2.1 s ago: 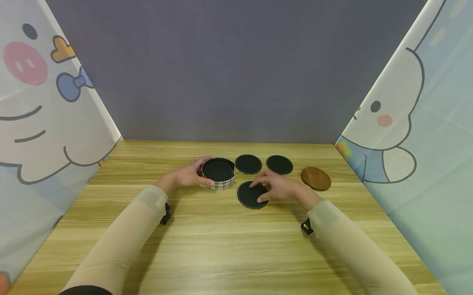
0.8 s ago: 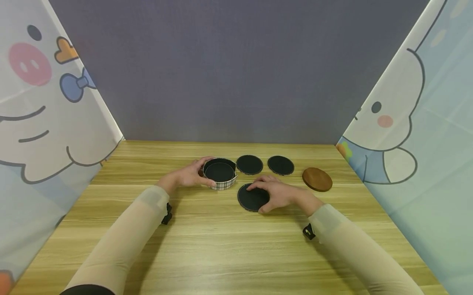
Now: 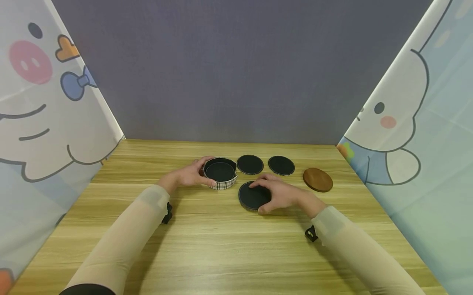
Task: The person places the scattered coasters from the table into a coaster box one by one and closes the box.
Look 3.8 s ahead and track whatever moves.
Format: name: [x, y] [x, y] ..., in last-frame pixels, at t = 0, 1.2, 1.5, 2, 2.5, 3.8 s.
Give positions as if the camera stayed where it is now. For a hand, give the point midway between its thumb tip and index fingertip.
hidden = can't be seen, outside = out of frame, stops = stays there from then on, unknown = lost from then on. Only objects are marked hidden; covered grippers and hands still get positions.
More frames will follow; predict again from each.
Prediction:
black round coaster: [255, 196] [236, 172] [227, 170] [220, 169] stops
right hand: [254, 202] [232, 176] [223, 172] [218, 172] stops

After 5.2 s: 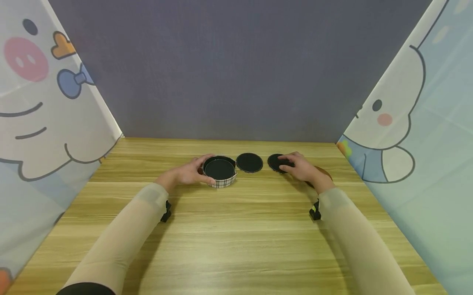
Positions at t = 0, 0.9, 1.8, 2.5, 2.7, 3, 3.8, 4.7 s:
black round coaster: [280, 163] [280, 167] [277, 180] [276, 180] [276, 182] [272, 179] [240, 166] [219, 167]
right hand: [280, 163] [277, 165] [275, 179] [273, 185] [273, 186] [268, 182] [235, 170] [214, 171]

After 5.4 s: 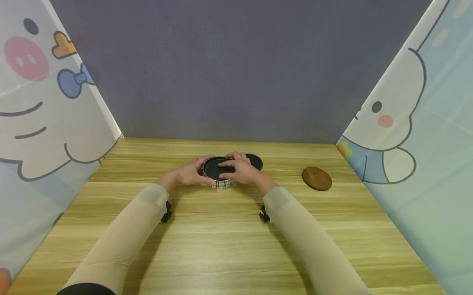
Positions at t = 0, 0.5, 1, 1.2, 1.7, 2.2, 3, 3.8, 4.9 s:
black round coaster: [253, 161] [253, 161] [253, 161] [249, 163] [249, 162] [250, 164] [263, 179] [264, 184] [260, 182]
right hand: [217, 172] [217, 172] [239, 158] [246, 161] [244, 165] [245, 167] [257, 180] [261, 186] [258, 187]

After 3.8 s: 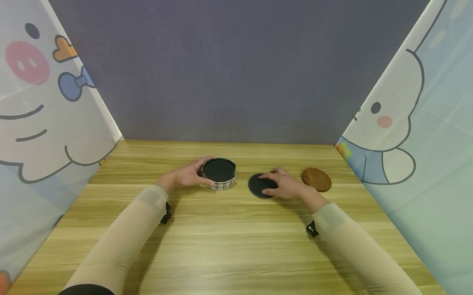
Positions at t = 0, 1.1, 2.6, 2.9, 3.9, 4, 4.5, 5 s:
black round coaster: [263, 185] [259, 183] [235, 172] [229, 171] [219, 169] stops
right hand: [261, 187] [257, 188] [230, 176] [226, 174] [217, 172] [217, 172] [217, 173] [224, 173]

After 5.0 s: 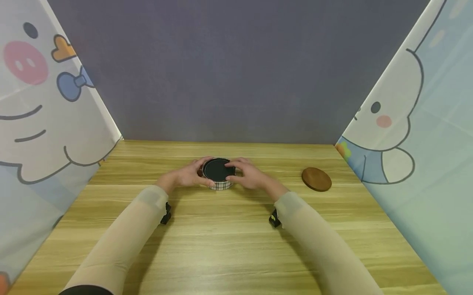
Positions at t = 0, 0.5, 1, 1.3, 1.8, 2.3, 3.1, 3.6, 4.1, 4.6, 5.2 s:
brown wooden disc: [316, 179] [316, 179] [316, 179] [316, 179] [314, 179] [298, 178] [266, 171] [244, 168] [227, 169] [218, 168] [218, 168]
right hand: [224, 173] [259, 182] [303, 177] [315, 178] [311, 183] [298, 180] [263, 172] [240, 169] [222, 170] [214, 169] [213, 171]

